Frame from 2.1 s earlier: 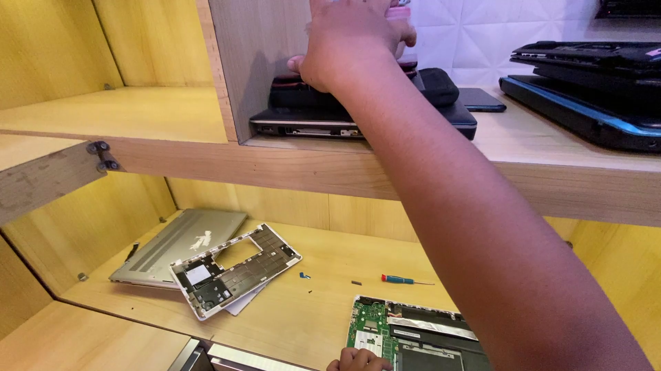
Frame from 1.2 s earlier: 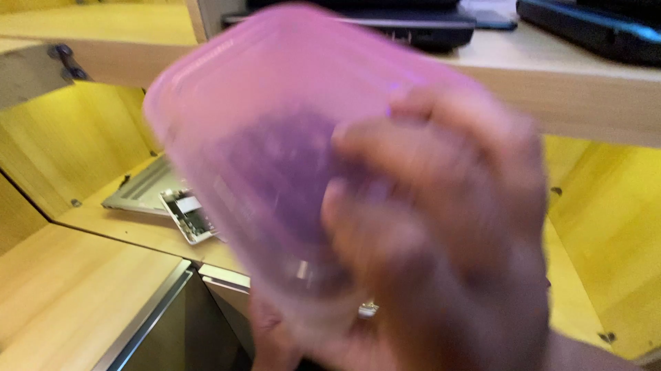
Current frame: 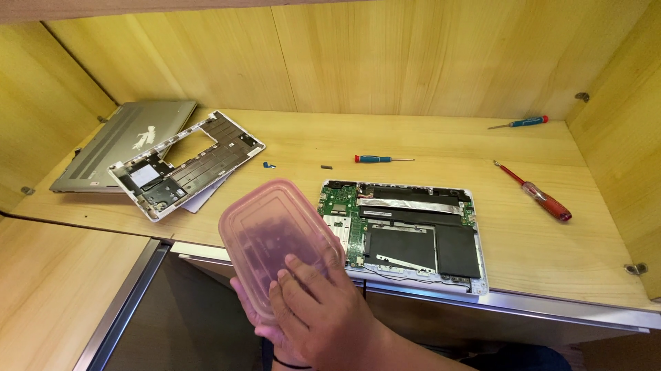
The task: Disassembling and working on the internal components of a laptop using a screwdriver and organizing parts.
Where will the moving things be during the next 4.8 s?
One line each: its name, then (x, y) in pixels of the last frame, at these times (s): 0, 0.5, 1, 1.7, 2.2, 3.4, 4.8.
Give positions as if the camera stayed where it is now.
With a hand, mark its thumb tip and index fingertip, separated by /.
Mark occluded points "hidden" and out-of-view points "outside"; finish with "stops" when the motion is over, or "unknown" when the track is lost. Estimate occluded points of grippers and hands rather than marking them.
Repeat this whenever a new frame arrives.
clear plastic parts container: (277, 266) (275, 248) (262, 217) stops
pink plastic lid: (279, 247) (360, 134) (454, 149) (442, 150) (439, 150) (447, 145) (447, 145)
red-handled screwdriver: (535, 193) (535, 193) (535, 193) (535, 193) (535, 193) (535, 193) (510, 261)
left hand: (239, 286)/(284, 252) (231, 260)/(257, 237) (236, 219)/(229, 206) (243, 201)/(252, 194) (253, 193)/(259, 195) (327, 191)/(326, 189) (414, 260)/(417, 266)
right hand: (255, 328)/(273, 291) (426, 94)/(438, 133) (501, 148)/(502, 145) (493, 169)/(493, 162) (489, 172)/(486, 166) (580, 232)/(575, 219) (550, 252)/(523, 247)

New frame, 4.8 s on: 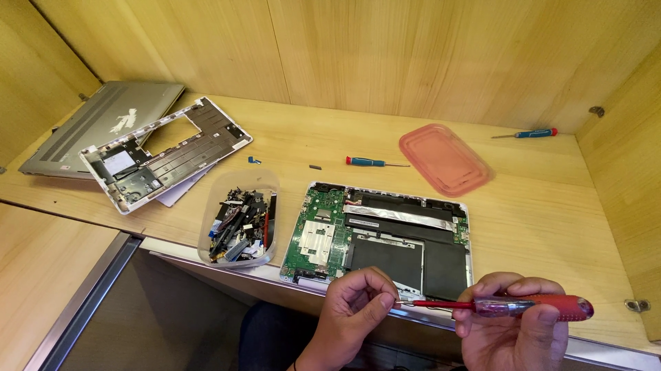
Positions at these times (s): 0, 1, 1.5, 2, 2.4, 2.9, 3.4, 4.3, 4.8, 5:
clear plastic parts container: (240, 220) (240, 220) (240, 220) (240, 220) (240, 220) (253, 178) (273, 124) stops
red-handled screwdriver: (501, 306) (514, 319) (518, 323) (514, 322) (538, 292) (533, 251) (527, 252) (528, 254) (532, 257) (534, 257)
thin metal bracket strip: (388, 284) (388, 284) (388, 284) (388, 284) (388, 284) (388, 284) (388, 284) (381, 269) (382, 270) (384, 274)
tiny screw: (398, 302) (402, 298) (401, 306) (402, 302) (436, 277) (459, 249) stops
left hand: (393, 295)/(395, 302) (397, 295)/(398, 302) (390, 299)/(395, 304) (394, 296)/(398, 298) (281, 263)/(271, 253) (254, 213)/(250, 215) (295, 165)/(290, 145) (358, 277)/(354, 278) (357, 271)/(361, 264) (357, 273)/(362, 270)
right hand: (548, 309)/(517, 295) (560, 333)/(532, 305) (554, 333)/(528, 307) (550, 332)/(526, 309) (582, 295)/(556, 278) (562, 239)/(539, 244) (559, 240)/(536, 245) (560, 243)/(538, 247) (565, 245)/(541, 248) (566, 246)/(543, 249)

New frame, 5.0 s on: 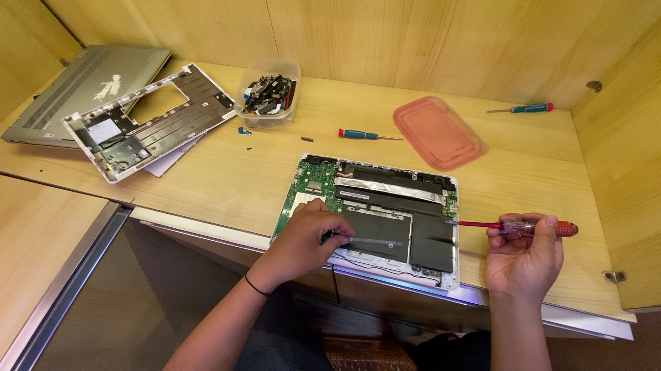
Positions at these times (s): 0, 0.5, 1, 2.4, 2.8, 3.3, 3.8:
red-handled screwdriver: (518, 227) (520, 227) (521, 227) (456, 236) (427, 240) (406, 239) (412, 239)
thin metal bracket strip: (374, 242) (371, 252) (372, 255) (368, 254) (364, 253) (365, 253) (369, 255)
tiny screw: (448, 223) hidden hidden (382, 244) hidden hidden hidden
right hand: (550, 216)/(528, 219) (550, 216)/(529, 219) (551, 217)/(530, 219) (483, 221)/(462, 225) (444, 228)/(438, 228) (416, 229)/(413, 228) (428, 224)/(420, 227)

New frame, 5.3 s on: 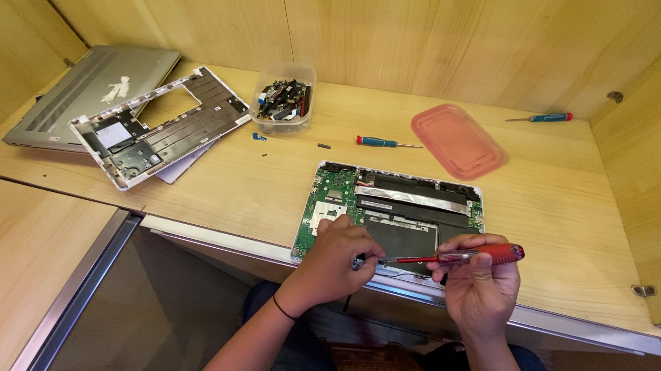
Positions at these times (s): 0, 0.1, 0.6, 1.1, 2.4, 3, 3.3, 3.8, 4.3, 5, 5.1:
red-handled screwdriver: (456, 257) (459, 256) (461, 243) (465, 234) (438, 235) (566, 216) (568, 213) (557, 225) (543, 241) (579, 252) (646, 274)
thin metal bracket strip: (403, 261) (404, 261) hidden hidden hidden (527, 215) (531, 215) (525, 209) (534, 211) (550, 216) (554, 222)
left hand: (376, 260)/(385, 261) (375, 261)/(385, 262) (379, 258)/(387, 263) (396, 251)/(401, 238) (416, 216)/(419, 222) (471, 202)/(473, 201) (508, 206)/(509, 205) (512, 210)/(509, 207) (523, 210)/(518, 216) (470, 216)/(469, 214) (465, 222)/(461, 224)
right hand: (482, 255)/(470, 247) (484, 254)/(472, 246) (488, 231)/(471, 232) (493, 221)/(474, 224) (438, 235)/(433, 233) (555, 219)/(558, 226) (559, 222)/(565, 210) (552, 232)/(564, 209) (529, 224)/(534, 222) (562, 233)/(573, 213) (601, 250)/(651, 226)

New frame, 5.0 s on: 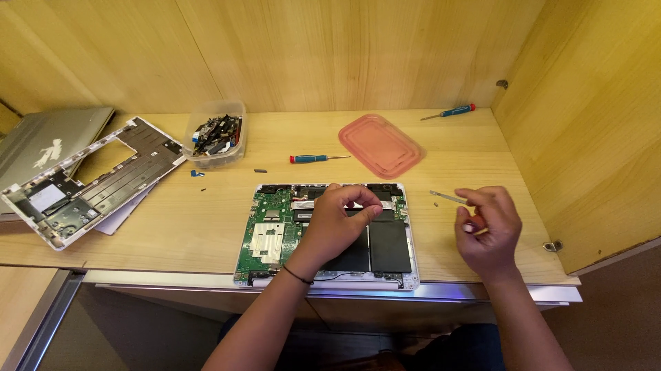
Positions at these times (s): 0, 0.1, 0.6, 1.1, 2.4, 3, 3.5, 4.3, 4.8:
red-handled screwdriver: (473, 224) (508, 231) (481, 257) (487, 268) (550, 255) (586, 279) (505, 267) (429, 254) (421, 252)
thin metal bracket strip: (448, 197) (452, 201) (452, 201) (452, 201) (452, 201) (456, 192) (331, 234) (329, 268) (327, 270)
tiny screw: hidden hidden (374, 261) (383, 262) (450, 235) (484, 256) (421, 262) (355, 270) (349, 268)
left hand: (380, 210)/(378, 209) (373, 216)/(371, 219) (369, 253)/(372, 263) (378, 252)/(382, 264) (416, 210)/(424, 204) (422, 186)/(434, 186) (312, 244)/(316, 245) (312, 268)/(314, 269) (311, 269)/(312, 271)
right hand: (458, 209)/(461, 190) (475, 218)/(502, 190) (465, 265)/(574, 230) (480, 277)/(572, 248) (556, 239)/(645, 266) (595, 263)/outside (510, 255)/(575, 267) (421, 245)/(492, 235) (412, 247)/(480, 230)

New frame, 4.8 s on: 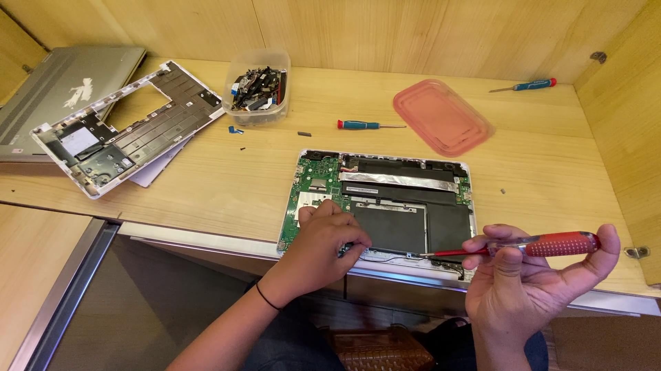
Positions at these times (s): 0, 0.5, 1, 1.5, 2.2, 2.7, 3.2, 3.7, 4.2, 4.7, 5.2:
red-handled screwdriver: (516, 247) (489, 239) (465, 235) (461, 234) (420, 228) (410, 228) (395, 222) (391, 226) (383, 220) (380, 216) (370, 209)
thin metal bracket strip: (393, 253) (388, 250) (382, 250) (382, 248) (374, 249) hidden hidden hidden hidden hidden hidden
tiny screw: (420, 255) (403, 252) hidden hidden hidden hidden hidden hidden hidden hidden hidden
left hand: (368, 248)/(369, 251) (367, 247)/(368, 250) (365, 247)/(366, 251) (365, 246)/(366, 250) (363, 246)/(366, 251) (362, 245)/(366, 251) (361, 246)/(364, 252) (359, 248)/(365, 250) (359, 246)/(361, 250) (359, 236)/(363, 235) (379, 227)/(372, 213)
right hand: (511, 241)/(601, 231) (481, 236)/(563, 220) (451, 235)/(528, 214) (450, 233)/(525, 212) (405, 231)/(465, 201) (397, 233)/(450, 203) (375, 237)/(414, 197) (373, 239)/(410, 202) (378, 232)/(397, 190) (370, 229)/(388, 186) (350, 220)/(355, 203)

